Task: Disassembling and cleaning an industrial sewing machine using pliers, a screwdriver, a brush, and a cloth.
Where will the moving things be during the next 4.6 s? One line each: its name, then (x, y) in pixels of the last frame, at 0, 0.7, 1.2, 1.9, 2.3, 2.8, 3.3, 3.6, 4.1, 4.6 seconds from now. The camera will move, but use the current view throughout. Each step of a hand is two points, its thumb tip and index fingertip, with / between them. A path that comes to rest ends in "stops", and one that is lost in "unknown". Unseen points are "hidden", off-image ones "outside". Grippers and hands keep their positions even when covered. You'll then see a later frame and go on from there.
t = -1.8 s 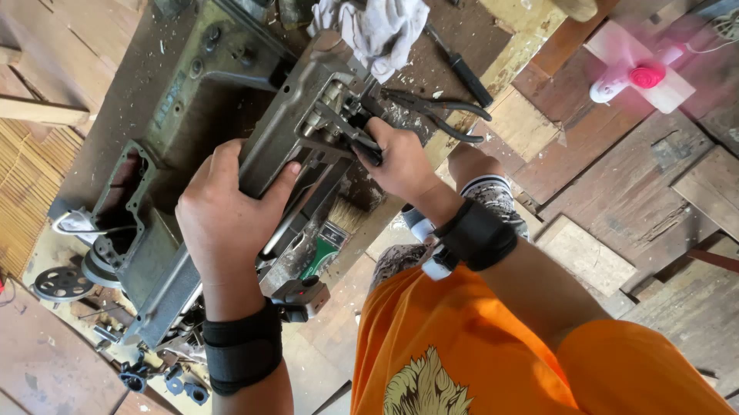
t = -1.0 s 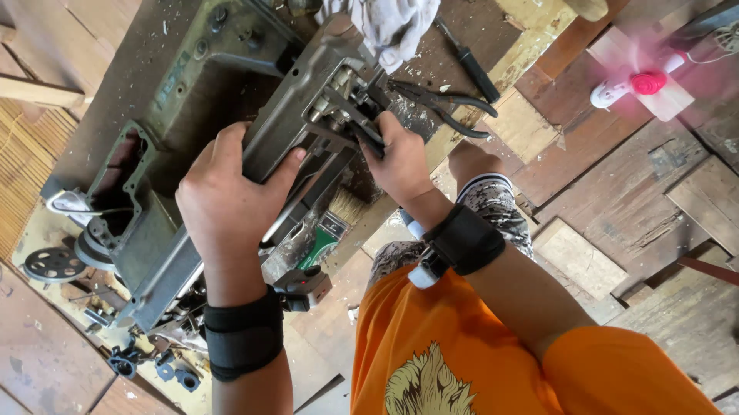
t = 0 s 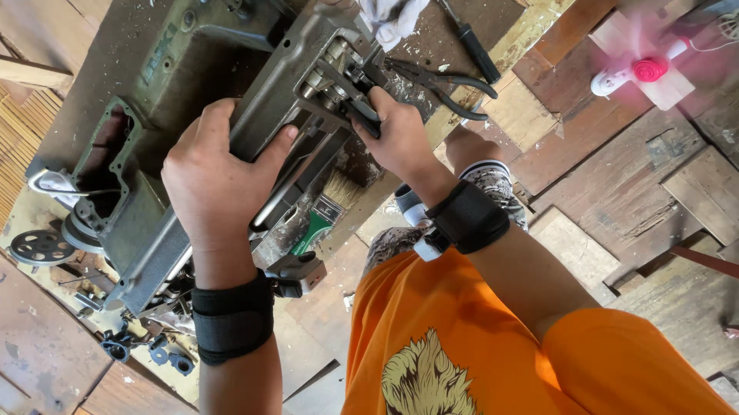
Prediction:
left hand: (288, 129)/(236, 104) (286, 130)/(230, 106) (288, 126)/(234, 108) (285, 130)/(238, 115) (288, 130)/(240, 117) stops
right hand: (354, 118)/(368, 108) (358, 112)/(373, 102) (355, 115)/(370, 109) (362, 104)/(377, 103) (364, 104)/(377, 99) (362, 111)/(375, 102) (359, 116)/(371, 109) (365, 103)/(379, 100) (366, 107)/(379, 103) (365, 115)/(377, 105)

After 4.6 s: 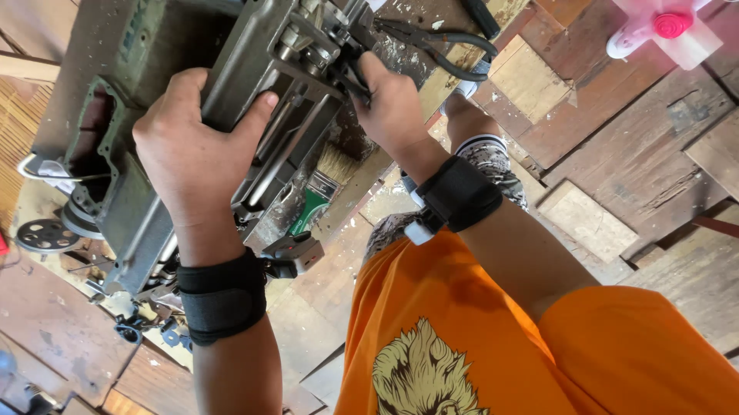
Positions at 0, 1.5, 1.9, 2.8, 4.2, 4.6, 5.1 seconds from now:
dark gray sanding block: (353, 67) (400, 80) (387, 96) (375, 101) (381, 108) (369, 103) (370, 99)
left hand: (263, 99)/(215, 84) (264, 112)/(207, 99) (260, 114)/(202, 95) (257, 114)/(200, 98) (258, 115)/(199, 98) (260, 114)/(202, 100) (261, 114)/(208, 98)
right hand: (351, 87)/(363, 75) (415, 78)/(404, 88) (396, 102)/(400, 61) (367, 107)/(367, 85) (381, 100)/(381, 89) (359, 102)/(368, 85) (364, 96)/(367, 92)

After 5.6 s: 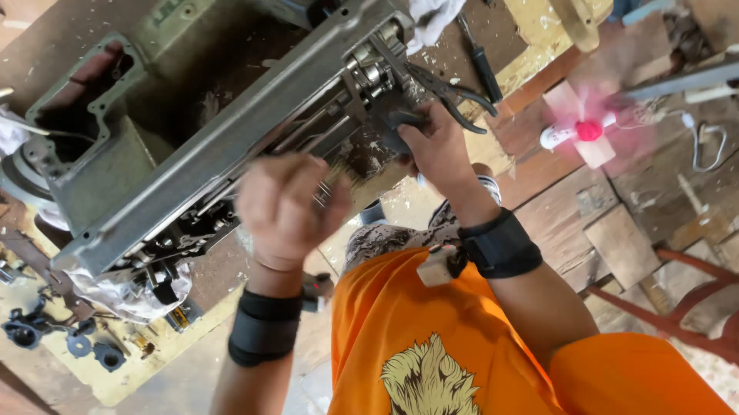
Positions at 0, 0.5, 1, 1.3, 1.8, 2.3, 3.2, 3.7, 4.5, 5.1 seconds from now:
dark gray sanding block: (402, 127) (409, 154) (386, 139) (379, 133) (374, 128) (369, 129) (359, 124) (360, 119) (396, 145) (391, 95)
black-handled screwdriver: (480, 60) (480, 60) (480, 60) (480, 60) (408, 125) (376, 115) (360, 119) (449, 64) (482, 52) (482, 52)
left hand: (341, 167)/(322, 162) (410, 173)/(387, 158) (373, 150)/(372, 148) (370, 146)/(370, 145) (360, 138)/(368, 139) (353, 138)/(363, 142) (352, 131)/(360, 138) (350, 131)/(357, 137) (374, 164)/(368, 164) unknown
right hand: (402, 129)/(408, 116) (418, 160)/(421, 156) (445, 127)/(446, 114) (449, 94)/(451, 71) (407, 144)/(387, 131) (377, 141)/(358, 130) (377, 135)/(356, 126) (433, 83)/(417, 72) (395, 155)/(392, 152) (386, 102)/(397, 103)

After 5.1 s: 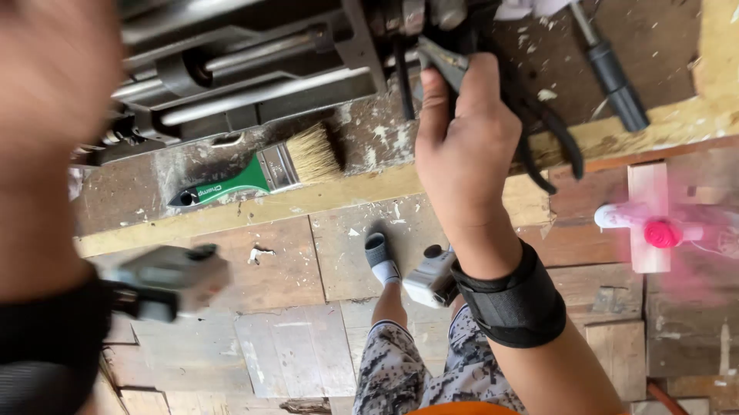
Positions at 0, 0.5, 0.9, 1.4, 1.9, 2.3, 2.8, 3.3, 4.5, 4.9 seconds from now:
dark gray sanding block: (446, 65) (452, 46) (437, 60) (442, 42) (443, 35) (464, 40) (457, 49) (486, 35) outside outside
right hand: (431, 74)/(449, 83) (435, 43)/(441, 48) (436, 45)/(439, 43) (421, 37)/(424, 29) (424, 44)/(437, 53) (433, 61)/(447, 53) (441, 59)/(459, 55) (475, 35)/(487, 39) (450, 25)/(458, 45) (456, 42)/(472, 41)

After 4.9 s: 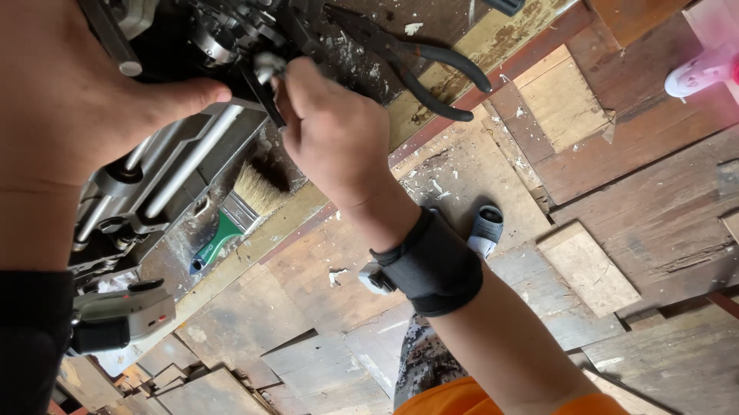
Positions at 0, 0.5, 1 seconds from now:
dark gray sanding block: (271, 71) (269, 89) (276, 75)
left hand: (203, 96)/(109, 37) (203, 101)/outside (223, 97)/outside
right hand: (286, 104)/(288, 102) (285, 82)/(298, 100) (275, 89)/(301, 102)

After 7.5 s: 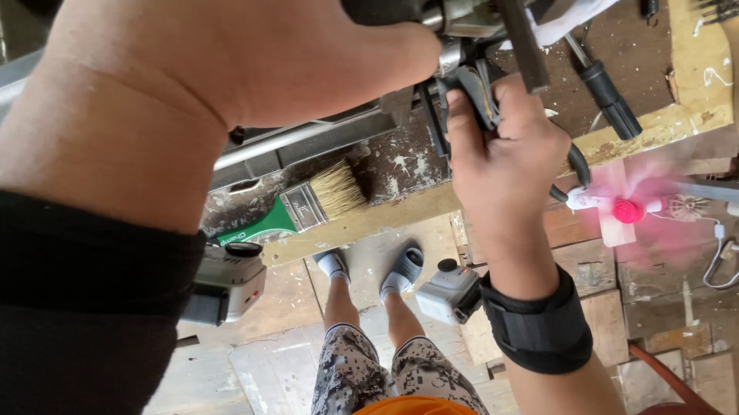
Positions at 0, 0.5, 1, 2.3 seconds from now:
dark gray sanding block: (476, 97) (460, 101) (620, 118) (673, 147)
right hand: (459, 92)/(480, 117) (450, 97)/(467, 123) (603, 114)/(613, 129) (535, 186)/(552, 178)

